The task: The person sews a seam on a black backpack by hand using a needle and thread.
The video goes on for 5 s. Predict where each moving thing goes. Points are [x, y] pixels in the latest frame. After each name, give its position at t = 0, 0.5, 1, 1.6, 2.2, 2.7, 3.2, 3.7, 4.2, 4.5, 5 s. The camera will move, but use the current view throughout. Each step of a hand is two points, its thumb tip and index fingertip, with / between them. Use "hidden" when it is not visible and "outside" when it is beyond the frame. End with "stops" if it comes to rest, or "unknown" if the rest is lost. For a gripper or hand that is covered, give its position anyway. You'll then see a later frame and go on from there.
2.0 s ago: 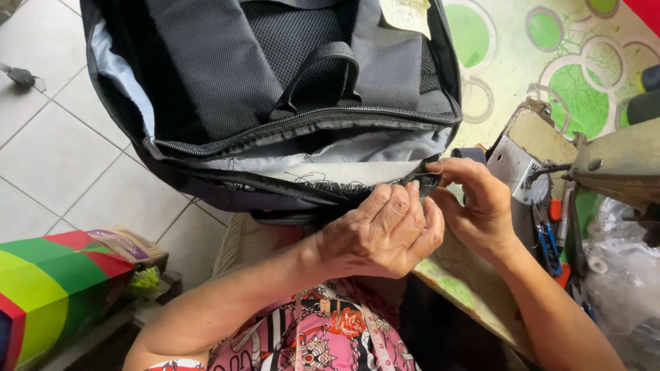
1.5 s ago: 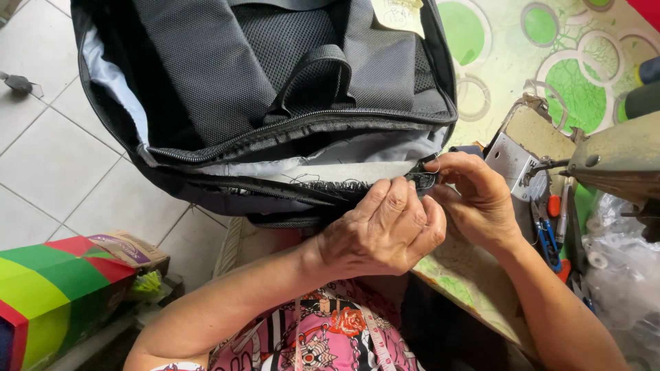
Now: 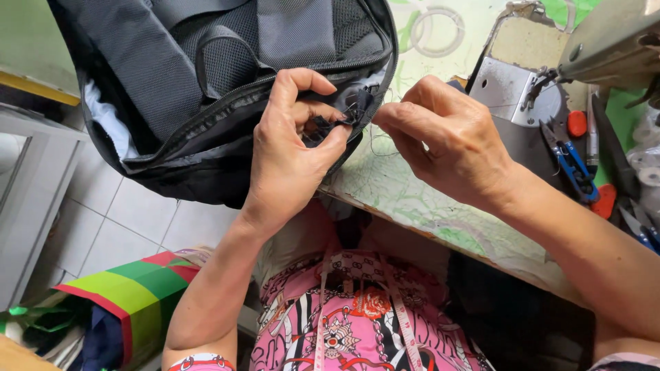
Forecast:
left hand: [345, 130]/[327, 96] [343, 132]/[325, 97] [347, 133]/[332, 107] [345, 132]/[324, 106] [343, 136]/[329, 100] [344, 139]/[328, 107] [346, 136]/[325, 108] [343, 138]/[333, 117] [337, 135]/[327, 111] [334, 130]/[331, 105] [339, 133]/[325, 100]
right hand: [389, 117]/[377, 115] [385, 117]/[374, 115] [380, 120]/[374, 118] [383, 120]/[375, 121] [382, 120]/[373, 122] [384, 121]/[373, 123] [380, 121]/[375, 126] [372, 125]/[368, 124] [368, 105]/[365, 112] [362, 109]/[367, 116] [392, 97]/[359, 115]

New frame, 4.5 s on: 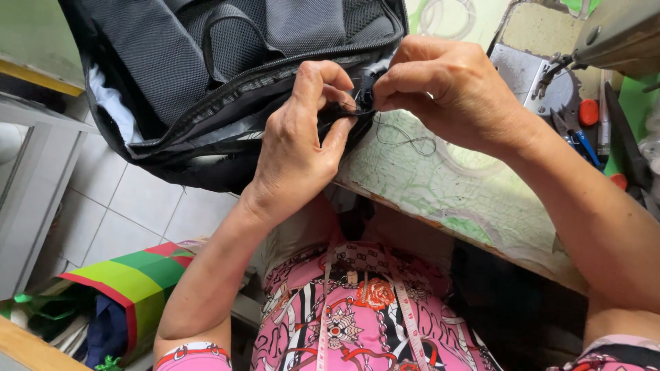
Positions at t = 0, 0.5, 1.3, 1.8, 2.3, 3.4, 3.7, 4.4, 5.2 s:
black backpack: [232, 77] [231, 79] [215, 81] [210, 75] [212, 74] [233, 38] [239, 35] [239, 37] [233, 70]
sewing needle with black thread: [373, 109] [369, 105] [353, 116] hidden hidden [467, 155] stops
left hand: [344, 115]/[342, 88] [349, 119]/[337, 84] [340, 121]/[331, 90] [346, 114]/[360, 113] [348, 112]/[364, 103] [345, 111]/[351, 90] [347, 111]/[354, 92] [351, 109]/[356, 89] [313, 140]/[328, 82]
right hand: [373, 95]/[378, 102] [404, 82]/[369, 101] [360, 131]/[354, 126] [629, 250]/[645, 249] outside [364, 71]/[369, 57] [362, 71]/[370, 61] [384, 74]/[388, 69] [360, 120]/[354, 108]

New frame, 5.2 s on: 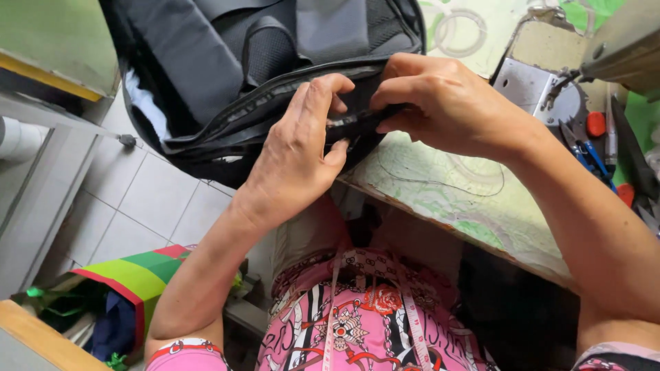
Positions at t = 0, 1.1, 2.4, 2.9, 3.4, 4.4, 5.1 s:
black backpack: [263, 77] [260, 88] [267, 65] [271, 61] [270, 60] [263, 62] [262, 71]
left hand: [333, 144]/[350, 90] [312, 142]/[320, 148] [360, 141]/[366, 122] [376, 123]/[371, 113] [384, 106]/[375, 105] [381, 106]/[386, 89] [375, 104]/[387, 92]
right hand: [377, 127]/[372, 116] [386, 132]/[377, 121] [430, 105]/[426, 101] [438, 107]/[436, 100] [438, 89]/[436, 81] [404, 87]/[415, 75] [407, 82]/[414, 76]

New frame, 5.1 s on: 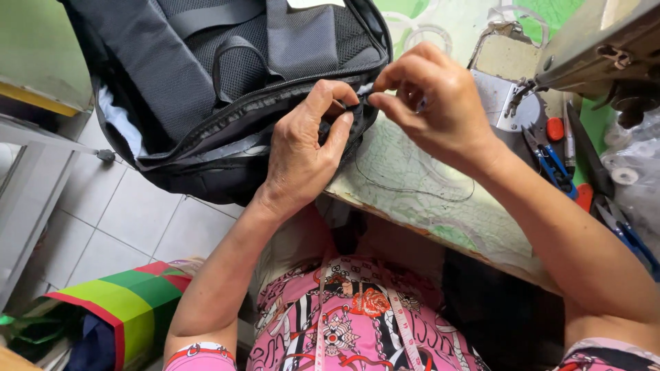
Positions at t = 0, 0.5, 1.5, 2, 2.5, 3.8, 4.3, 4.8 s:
black backpack: [232, 88] [231, 89] [242, 92] [247, 103] [253, 115] [244, 117] stops
sewing needle with black thread: [452, 191] [452, 191] [452, 191] [452, 191] [452, 191] [447, 151] [451, 144] [481, 166]
left hand: [345, 116]/[355, 104] [342, 115]/[352, 112] [345, 112]/[348, 111] [347, 113]/[351, 111] [362, 137]/[353, 124] [341, 134]/[349, 118] [339, 145]/[344, 126] [392, 179]/[398, 168]
right hand: [375, 94]/[381, 88] [401, 78]/[405, 88] [378, 91]/[388, 96] [389, 85]/[391, 82] [397, 91]/[392, 80] [466, 159]/[455, 155] [458, 154]/[466, 150] [495, 167]/[487, 166]

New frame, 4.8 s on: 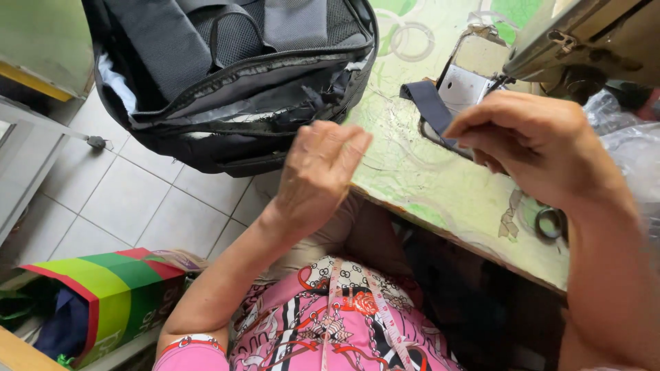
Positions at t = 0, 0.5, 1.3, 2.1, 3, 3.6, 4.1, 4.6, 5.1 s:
black backpack: [229, 72] [230, 75] [227, 69] [239, 54] [211, 63] [210, 60] [208, 60] [211, 58] [214, 58]
sewing needle with black thread: [445, 139] [472, 137] [413, 150] [400, 172] stops
blue thread snips: [513, 148] [513, 148] [513, 148] [513, 148] [398, 119] [335, 92] [328, 92] [335, 94] [384, 123]
left hand: [364, 147]/[370, 137] [318, 94]/[322, 89] [311, 79]/[313, 83] [315, 93]/[316, 93] [313, 88]/[318, 79] [310, 87]/[318, 80] [314, 91]/[319, 82] [316, 92]/[321, 83] [309, 90]/[317, 85]
right hand: [456, 138]/[449, 137] [486, 135]/[486, 128] [424, 152]/[423, 149] [524, 157]/[519, 142] [378, 131]/[386, 101] [337, 98]/[354, 95] [334, 99]/[355, 100] [341, 104]/[360, 103] [383, 144]/[392, 134]

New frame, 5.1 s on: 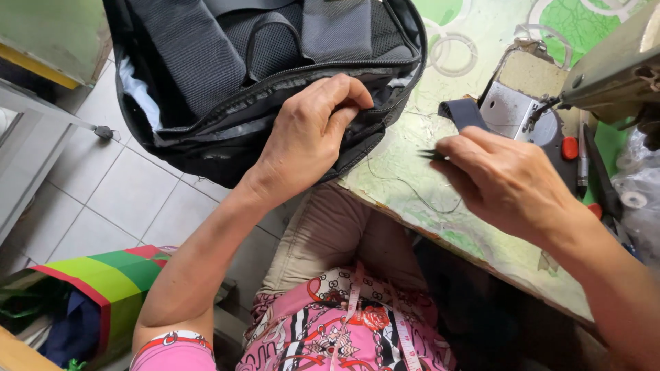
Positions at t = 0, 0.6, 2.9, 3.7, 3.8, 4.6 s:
black backpack: [260, 80] [261, 80] [267, 86] [264, 87] [265, 87] [277, 77]
sewing needle with black thread: [438, 201] [438, 201] hidden [450, 205] [453, 207] [479, 191]
blue thread snips: [438, 156] [500, 162] [531, 176] [531, 176] [531, 176] [511, 156]
left hand: [353, 112]/[364, 108] [386, 111]/[380, 107] [377, 128]/[370, 151] [373, 129]/[372, 145] [376, 131]/[374, 147] [393, 120]/[402, 109]
right hand: [430, 173]/[439, 162] [504, 161]/[496, 145] [644, 345]/[619, 346] [595, 370]/outside outside/[600, 364] [513, 184]/[498, 171]

